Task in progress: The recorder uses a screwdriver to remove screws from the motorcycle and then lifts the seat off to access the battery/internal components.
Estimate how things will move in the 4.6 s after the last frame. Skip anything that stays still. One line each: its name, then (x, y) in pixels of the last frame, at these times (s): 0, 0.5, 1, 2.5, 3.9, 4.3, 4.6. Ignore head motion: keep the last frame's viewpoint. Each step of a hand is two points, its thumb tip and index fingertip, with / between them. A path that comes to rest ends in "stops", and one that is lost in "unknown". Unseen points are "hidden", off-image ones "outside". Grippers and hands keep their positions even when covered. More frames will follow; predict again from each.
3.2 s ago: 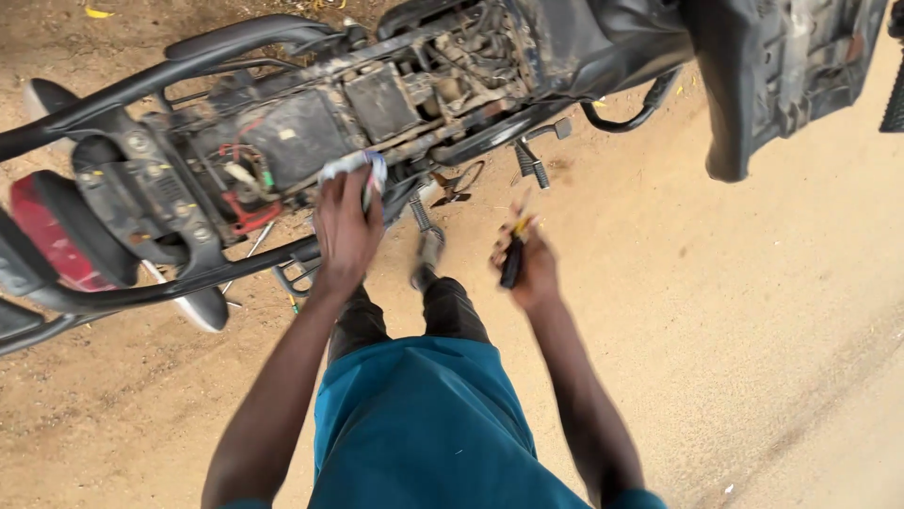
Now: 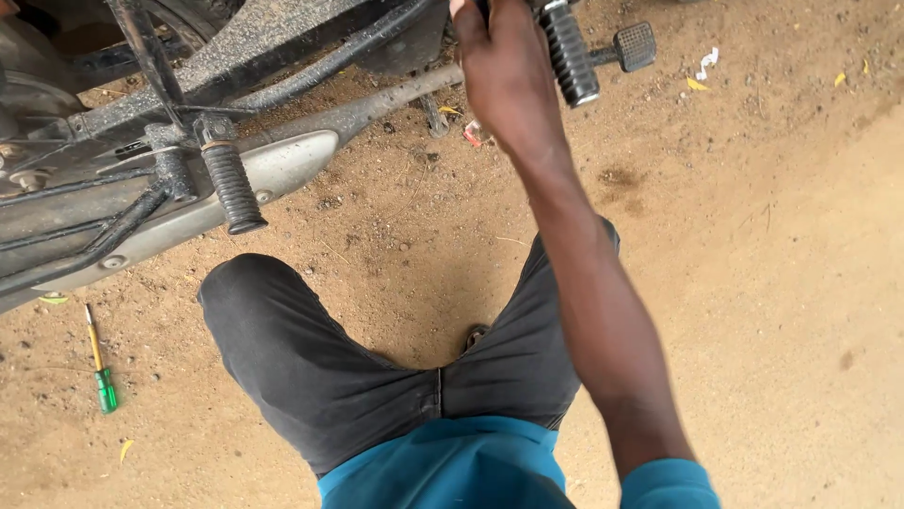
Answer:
black and yellow screwdriver: hidden hidden hidden outside (525, 0) outside outside
right hand: (472, 8)/(464, 7) (504, 36)/(498, 54) (503, 20)/(500, 33) (550, 27)/outside unknown

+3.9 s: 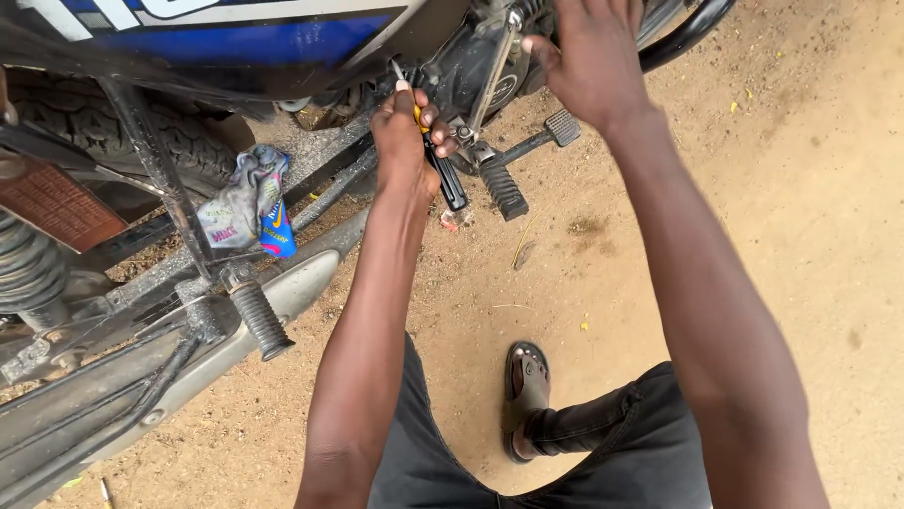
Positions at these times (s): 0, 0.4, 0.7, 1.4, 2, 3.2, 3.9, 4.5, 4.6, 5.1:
black and yellow screwdriver: (422, 124) (427, 106) (430, 115) (430, 104) (432, 115) (441, 121) (444, 121) (429, 140) (425, 139) (427, 130)
left hand: (403, 87)/(422, 103) (408, 74)/(428, 83) (404, 73)/(430, 74) (397, 58)/(419, 64) (424, 38)/(425, 73) (431, 130)/(473, 118) (427, 101)/(451, 110) (397, 110)/(427, 135) (395, 109)/(426, 133) (404, 107)/(433, 119)

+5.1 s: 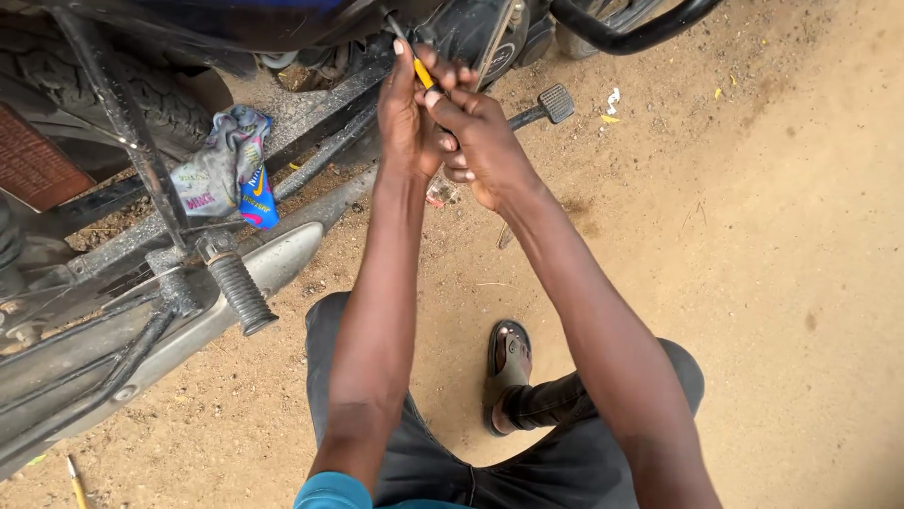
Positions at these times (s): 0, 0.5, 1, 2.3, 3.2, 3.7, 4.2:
black and yellow screwdriver: (424, 76) (431, 68) (424, 71) (429, 64) stops
left hand: (400, 49)/(431, 65) (419, 44)/(436, 42) (408, 46)/(431, 46) (426, 52)/(435, 65) (425, 50)/(440, 54) (430, 53)/(434, 58) (425, 51)/(439, 52)
right hand: (431, 102)/(435, 95) (459, 100)/(447, 100) (453, 114)/(450, 80) (447, 96)/(461, 69) (461, 99)/(464, 70) (447, 106)/(459, 75) (452, 102)/(466, 76)

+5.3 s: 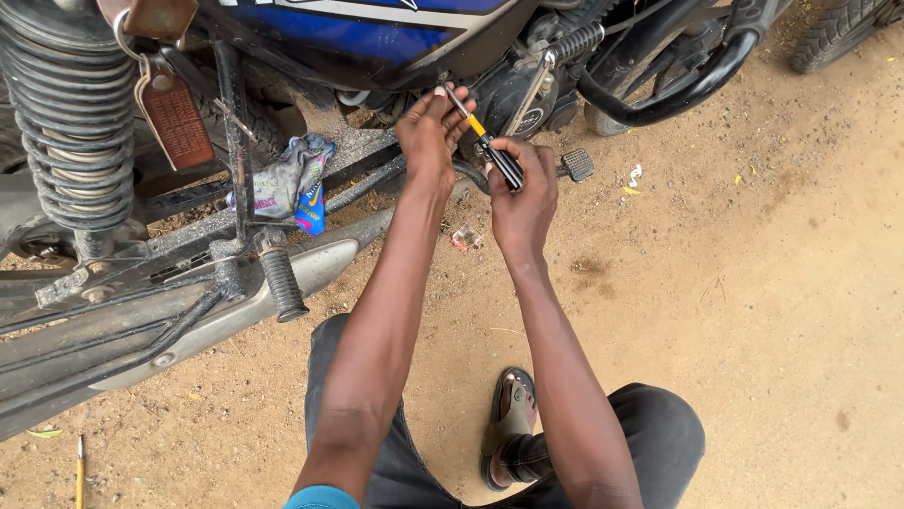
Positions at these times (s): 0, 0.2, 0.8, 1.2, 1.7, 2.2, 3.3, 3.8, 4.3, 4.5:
black and yellow screwdriver: (477, 127) (477, 130) (484, 129) (487, 128) (487, 126) (485, 127) (477, 137) (575, 193) (598, 199) (616, 218)
left hand: (440, 91)/(453, 87) (439, 82)/(448, 88) (445, 90)/(454, 94) (449, 87)/(458, 90) (449, 90)/(459, 89) (446, 90)/(457, 91) (463, 104)/(468, 108) (430, 164)/(440, 166) (475, 326)/(472, 327) (483, 384)/(485, 375)
right hand: (490, 173)/(496, 143) (493, 178)/(498, 148) (496, 175)/(507, 144) (497, 172)/(508, 144) (496, 171)/(507, 145) (497, 173)/(506, 144) (487, 179)/(500, 144) (592, 217)/(573, 211) (617, 219)/(591, 215) (637, 241)/(613, 239)

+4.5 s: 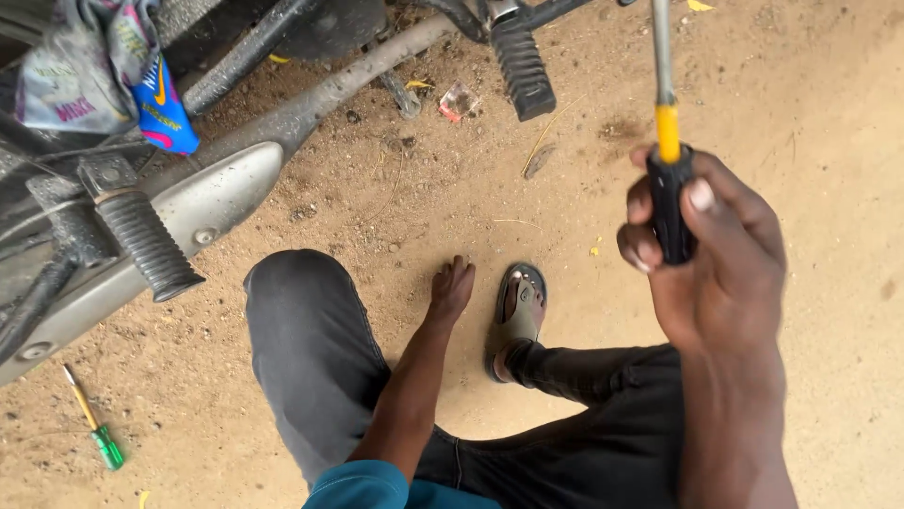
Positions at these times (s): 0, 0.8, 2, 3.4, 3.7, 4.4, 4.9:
black and yellow screwdriver: (668, 130) (755, 157) (716, 258) hidden hidden hidden hidden
small metal screw: hidden (505, 228) (628, 298) hidden hidden hidden hidden
left hand: (463, 279)/(467, 268) (514, 229)/(517, 225) (632, 257)/(634, 239) unknown
right hand: (698, 187)/(652, 172) (677, 223)/(691, 205) (616, 322)/(646, 257) unknown

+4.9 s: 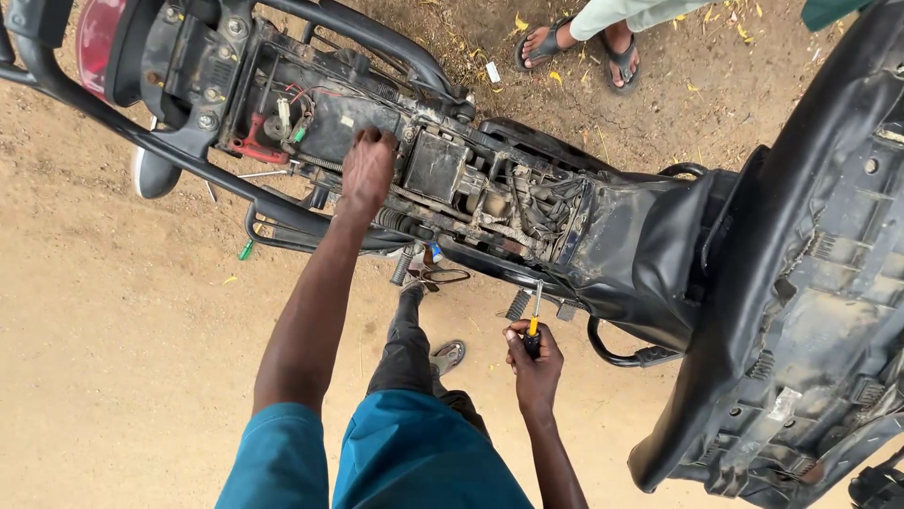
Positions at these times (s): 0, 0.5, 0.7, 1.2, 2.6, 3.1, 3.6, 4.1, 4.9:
black and yellow screwdriver: (534, 325) (530, 316) (527, 311) (526, 309) (521, 315) (460, 336) (458, 349) (456, 360) (481, 288)
grey and blue cloth rag: (432, 254) (432, 254) (432, 254) (432, 254) (432, 254) (432, 254) (441, 249) (435, 354) (475, 322)
left hand: (384, 152)/(386, 146) (395, 154)/(390, 147) (390, 154)/(390, 144) (384, 149)/(390, 143) (395, 153)/(404, 147) (395, 201)/(389, 193) (377, 458)/(371, 443) (406, 411)/(400, 382) (470, 300)/(465, 280)
right hand: (509, 334)/(512, 330) (507, 325)/(509, 321) (505, 322)/(507, 318) (503, 319)/(508, 314) (500, 326)/(504, 320) (460, 344)/(461, 333) (452, 240)/(455, 232) (454, 362)/(451, 355) (465, 326)/(479, 288)

